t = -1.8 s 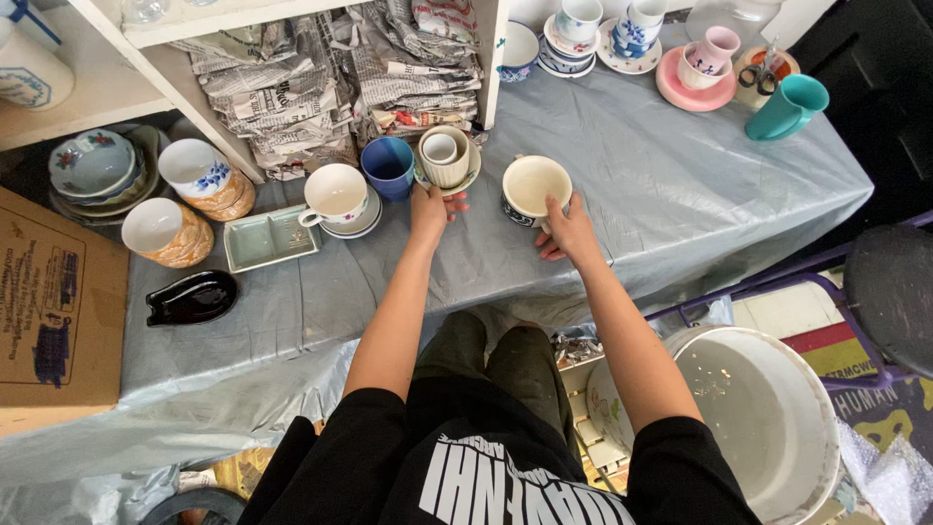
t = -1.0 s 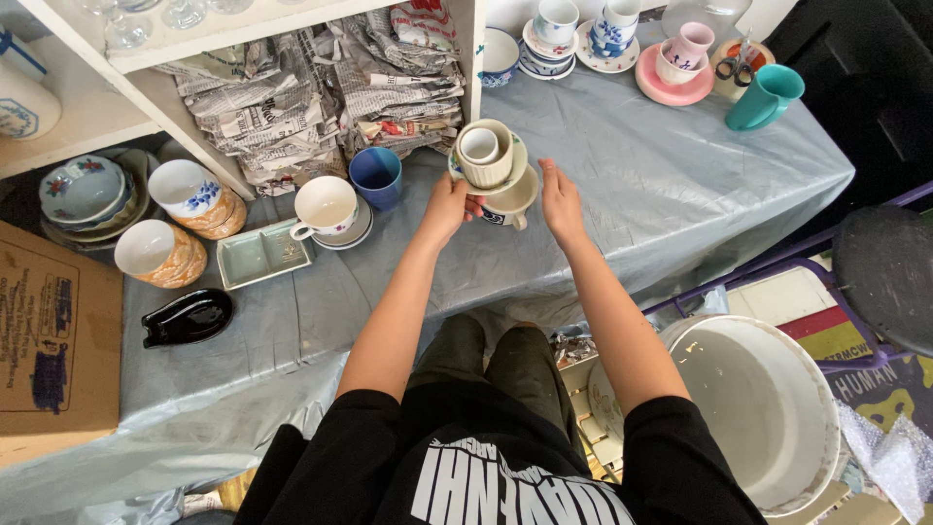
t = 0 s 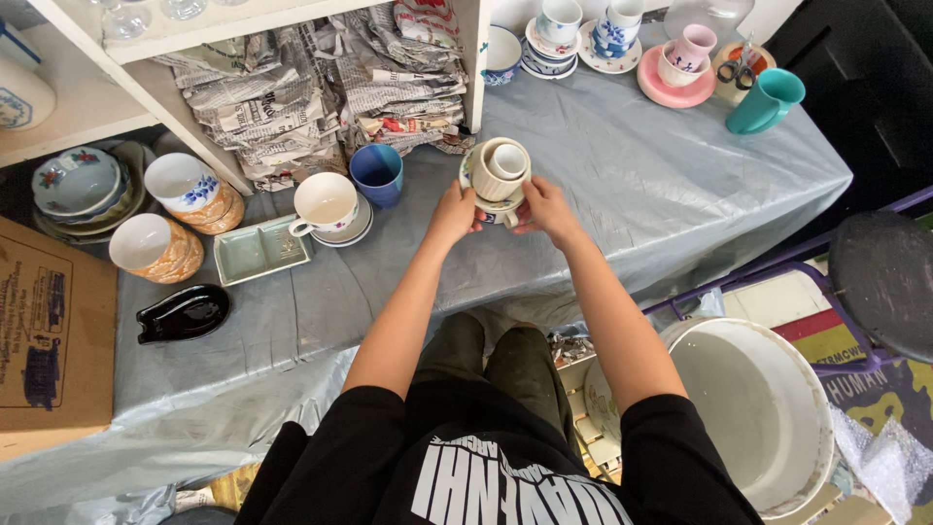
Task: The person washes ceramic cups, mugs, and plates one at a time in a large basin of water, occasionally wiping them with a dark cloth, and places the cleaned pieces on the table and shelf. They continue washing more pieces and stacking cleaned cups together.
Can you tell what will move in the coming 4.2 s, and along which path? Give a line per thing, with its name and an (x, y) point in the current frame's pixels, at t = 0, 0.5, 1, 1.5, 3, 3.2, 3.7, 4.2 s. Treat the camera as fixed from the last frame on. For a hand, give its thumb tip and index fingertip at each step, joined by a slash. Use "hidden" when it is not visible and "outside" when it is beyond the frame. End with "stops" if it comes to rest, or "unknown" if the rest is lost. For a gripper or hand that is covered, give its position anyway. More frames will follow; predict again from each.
wide cream mug with navy pattern: (496, 213) (447, 201) (451, 195) stops
saucer with nested cream cups: (497, 172) (441, 162) stops
blue and white patterned bowl: (501, 55) (501, 55) (500, 59) (513, 92) (683, 399) (669, 406) (692, 395) (695, 422)
left hand: (474, 183)/(478, 186) (431, 191)/(425, 188) (502, 223)/(506, 224) (497, 227)/(506, 230) (657, 393)/(660, 358) (632, 400)/(644, 359) (669, 370)/(685, 357) (676, 424)/(682, 397)
right hand: (523, 181)/(514, 190) (468, 175)/(466, 175) (486, 106)/(500, 55) (502, 123)/(516, 121) (709, 412)/(715, 400) (684, 408)/(687, 405) (637, 454)/(649, 443) (692, 423)/(708, 414)

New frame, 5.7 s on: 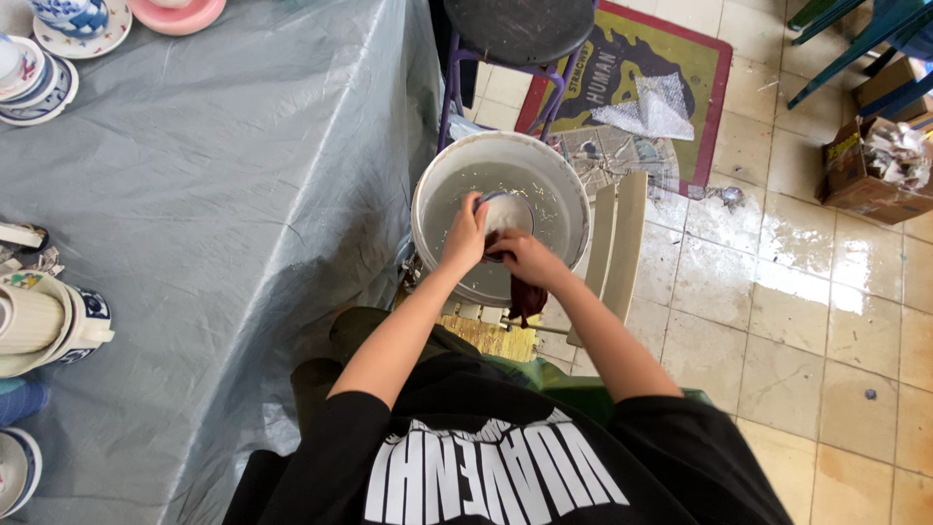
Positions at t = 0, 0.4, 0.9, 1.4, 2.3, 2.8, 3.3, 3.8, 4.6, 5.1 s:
blue and white patterned bowl: (504, 219) (506, 206) (527, 194) (519, 211) (465, 222) (245, 228) (101, 285) (36, 265) stops
white floral teacup: outside outside outside outside outside outside outside outside (16, 492) (124, 255)
small white saucer with blue rim: (20, 471) (20, 471) (20, 471) (20, 471) (20, 471) (20, 471) (20, 471) (43, 466) (24, 516) (101, 452)
left hand: (487, 199)/(480, 189) (475, 207)/(498, 178) (491, 190)/(525, 175) (494, 212)/(492, 179) (469, 224)/(464, 179) (271, 318)/(253, 301) (150, 439)/(130, 432) (112, 445)/(122, 444) (92, 468)/(83, 473) (188, 458)/(180, 452)
right hand: (507, 259)/(487, 251) (517, 251)/(502, 235) (548, 192)/(550, 153) (559, 210)/(553, 185) (546, 202)/(542, 183) (368, 169)/(362, 152) (238, 221)/(235, 211) (237, 216)/(228, 171) (85, 487)/outside (159, 294)/(115, 211)

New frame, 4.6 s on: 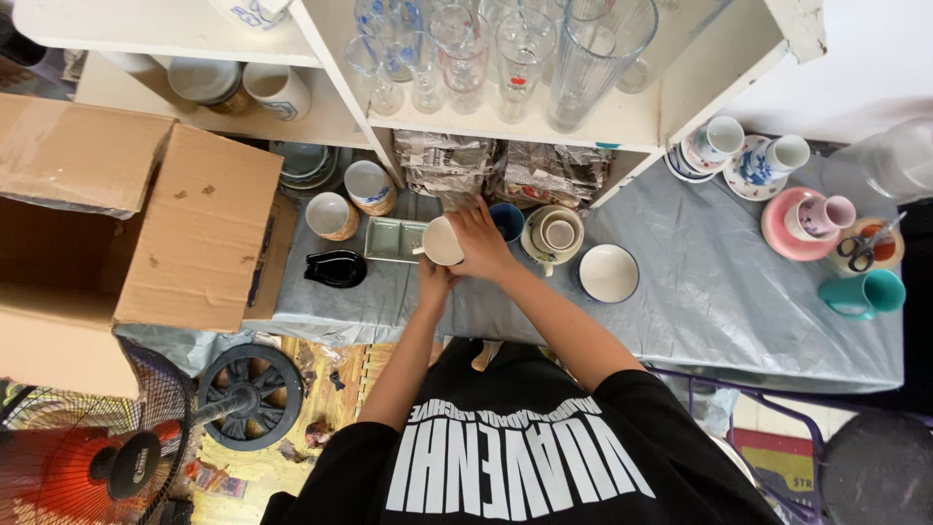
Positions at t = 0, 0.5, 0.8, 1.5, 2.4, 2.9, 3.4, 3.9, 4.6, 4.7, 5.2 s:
blue and white patterned bowl: (608, 273) (608, 273) (608, 273) (608, 273) (614, 287) (604, 283) (605, 271) (621, 247) (631, 190) stops
white floral teacup: (445, 241) (612, 282) (612, 275) hidden hidden (601, 285) (605, 273) (623, 248) hidden hidden hidden
small white saucer with blue rim: (445, 267) (475, 282) (522, 282) (618, 269) (618, 275) (615, 272) (619, 262) (637, 235) (649, 176) stops
left hand: (445, 249)/(436, 237) (453, 295)/(450, 281) (493, 288)/(494, 275) (595, 262)/(599, 249) (596, 264)/(591, 243) (585, 278)/(566, 256) (597, 281)/(573, 244) (613, 271)/(595, 238) (602, 267)/(601, 252) (603, 266)/(605, 253) (586, 269)/(591, 265)
right hand: (446, 268)/(443, 212) (584, 300)/(635, 264) (590, 289)/(633, 258) (638, 275)/(637, 257) (622, 276)/(630, 265) (632, 280)/(621, 270) (627, 272)/(623, 262) (641, 251)/(645, 243) (645, 192)/(649, 192) (653, 191)/(648, 191) (735, 203)/(742, 215)

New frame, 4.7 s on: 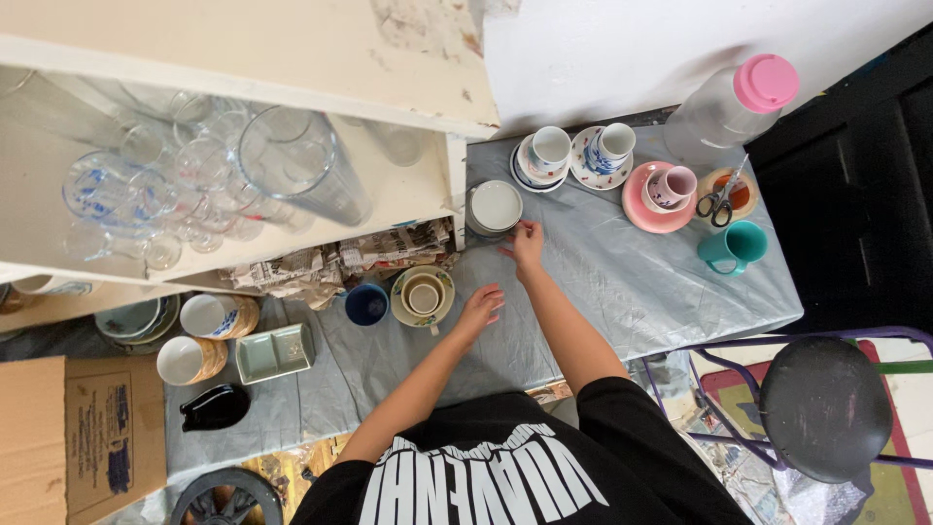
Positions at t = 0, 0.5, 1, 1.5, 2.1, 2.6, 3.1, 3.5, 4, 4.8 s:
pink plate: (657, 201) (657, 201) (658, 203) (606, 254) (546, 296) stops
small pale pink cup: (676, 184) (676, 184) (675, 188) (615, 245) (547, 290) (571, 372) (597, 439) (610, 472) (620, 475) (616, 481)
small white bowl with teal center: (665, 193) (665, 193) (665, 195) (610, 252) (540, 299) (547, 292) stops
left hand: (502, 292)/(503, 276) (489, 299)/(496, 291) (512, 296)/(519, 290) (548, 283)/(545, 259) (548, 307)/(543, 266) (575, 360)/(567, 327) (602, 454)/(617, 438) (625, 460)/(623, 450) (635, 444)/(617, 443) (636, 460)/(619, 449)
right hand: (519, 208)/(516, 208) (598, 193)/(611, 200) (653, 210)/(651, 216) (601, 265)/(604, 272) (531, 318)/(526, 324) (555, 421)/(556, 400) (622, 474)/(630, 461) (625, 454)/(603, 448) (600, 456)/(599, 451) (590, 463)/(621, 451)

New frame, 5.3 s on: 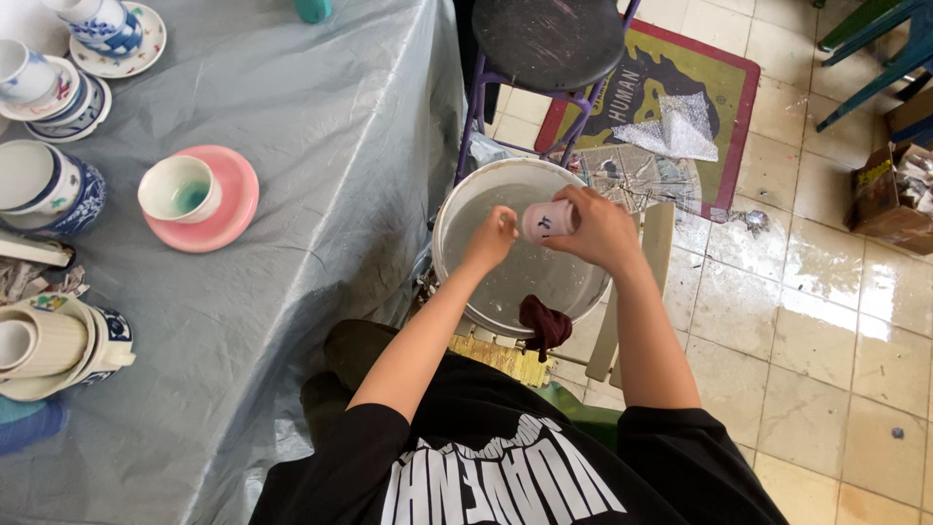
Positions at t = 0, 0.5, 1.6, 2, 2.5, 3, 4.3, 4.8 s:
small pale pink cup: (548, 220) (539, 227) (527, 226) (516, 248) (425, 239) (88, 464) (11, 504) (11, 504)
small white bowl with teal center: (179, 190) (179, 190) (179, 190) (179, 190) (179, 190) (179, 190) (296, 226) (535, 255)
left hand: (515, 217)/(511, 221) (539, 208)/(559, 213) (518, 260)/(529, 224) (518, 274)/(516, 226) (451, 259)/(410, 216) (136, 426)/(41, 473) (292, 322)/(258, 301) (520, 256)/(516, 236)
right hand: (547, 248)/(559, 207) (535, 254)/(545, 208) (556, 257)/(550, 234) (566, 244)/(576, 210) (452, 246)/(442, 208) (305, 321)/(281, 312) (308, 256)/(305, 184) (556, 245)/(543, 214)

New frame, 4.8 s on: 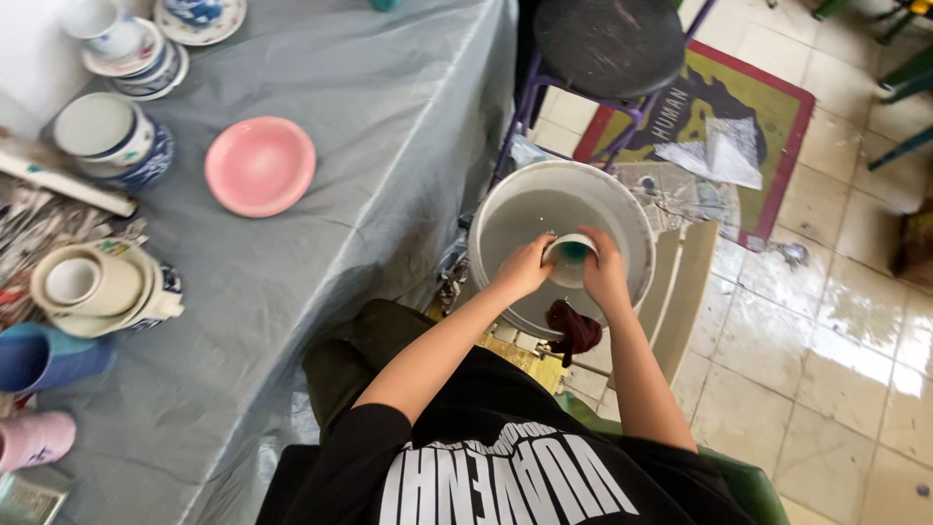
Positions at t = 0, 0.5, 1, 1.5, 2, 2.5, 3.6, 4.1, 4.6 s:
small white bowl with teal center: (570, 260) (546, 279) (559, 239) (536, 261) (543, 270) (567, 244) (601, 219) (543, 232) (251, 331)
left hand: (553, 260)/(551, 240) (536, 265)/(518, 249) (537, 250)/(540, 221) (534, 236)/(535, 247) (532, 245)/(522, 256) (548, 224)/(556, 234) (565, 250)/(567, 216) (524, 226)/(518, 225) (246, 352)/(248, 350)
right hand: (591, 252)/(581, 220) (557, 274)/(548, 261) (571, 250)/(560, 220) (530, 271)/(520, 235) (530, 261)/(548, 249) (561, 272)/(573, 218) (624, 234)/(617, 197) (563, 222)/(572, 211) (447, 242)/(436, 219)

